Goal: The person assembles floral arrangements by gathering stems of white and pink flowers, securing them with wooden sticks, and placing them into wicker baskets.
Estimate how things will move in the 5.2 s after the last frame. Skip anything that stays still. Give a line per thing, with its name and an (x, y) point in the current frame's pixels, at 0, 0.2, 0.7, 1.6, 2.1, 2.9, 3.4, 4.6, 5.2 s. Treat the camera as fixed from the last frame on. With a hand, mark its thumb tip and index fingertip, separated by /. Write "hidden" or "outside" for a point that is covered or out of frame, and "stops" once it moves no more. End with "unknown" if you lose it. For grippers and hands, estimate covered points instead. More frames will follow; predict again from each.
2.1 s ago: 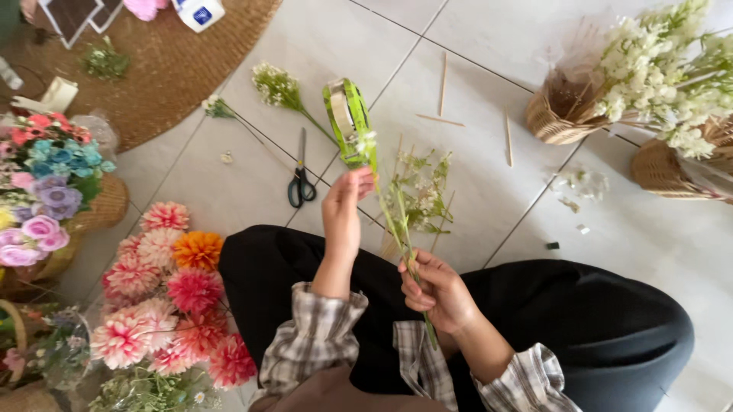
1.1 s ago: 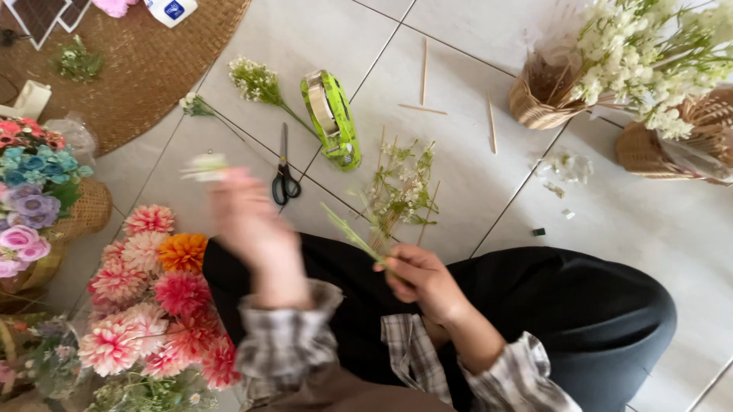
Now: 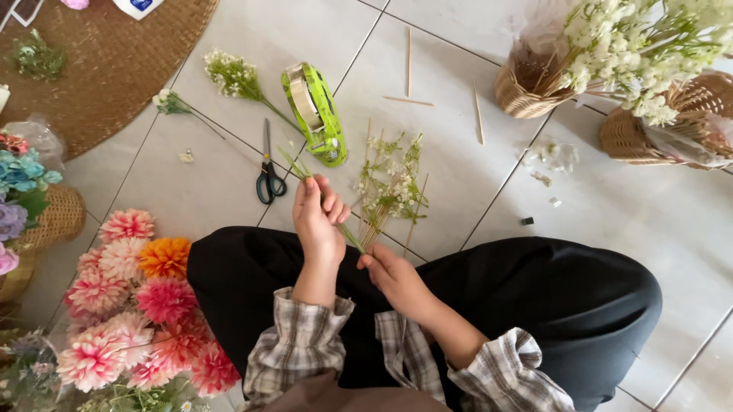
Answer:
green branched flower stem: (332, 213) (344, 212) (337, 246) (318, 225) (319, 219) (318, 242) (299, 241) (381, 189) (328, 224)
left hand: (308, 178)/(324, 183) (249, 175)/(274, 157) (212, 190)/(265, 156) (291, 190)/(307, 183) (239, 194)/(188, 157) (128, 244)/(207, 160) (181, 208)/(217, 187) (351, 222)/(365, 182) (261, 216)/(265, 196)
right hand: (365, 256)/(362, 266) (392, 250)/(390, 241) (409, 272)/(403, 263) (382, 262)/(372, 265) (381, 258)/(372, 265) (389, 272)/(380, 270) (380, 269)/(382, 282) (406, 251)/(404, 277) (382, 264)/(392, 287)

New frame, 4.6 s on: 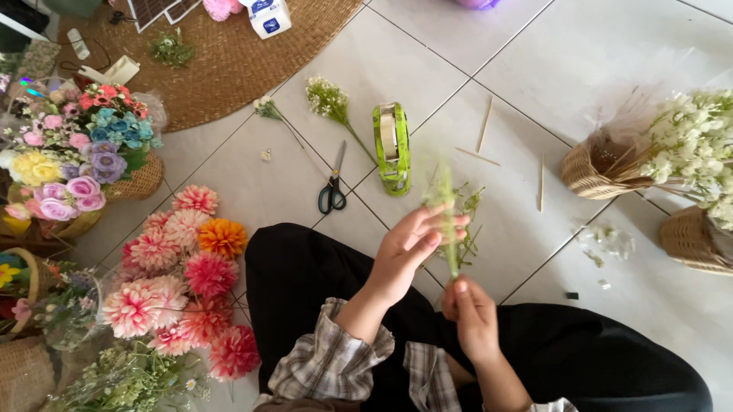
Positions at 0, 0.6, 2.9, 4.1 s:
green branched flower stem: (448, 223) (401, 239) hidden (524, 144)
left hand: (439, 237)/(452, 209) (367, 211)/(373, 196) (361, 231)/(349, 228) (447, 249)/(452, 230)
right hand: (461, 284)/(452, 308) (435, 290)/(437, 315) (225, 366)/(239, 381) (475, 220)/(490, 213)

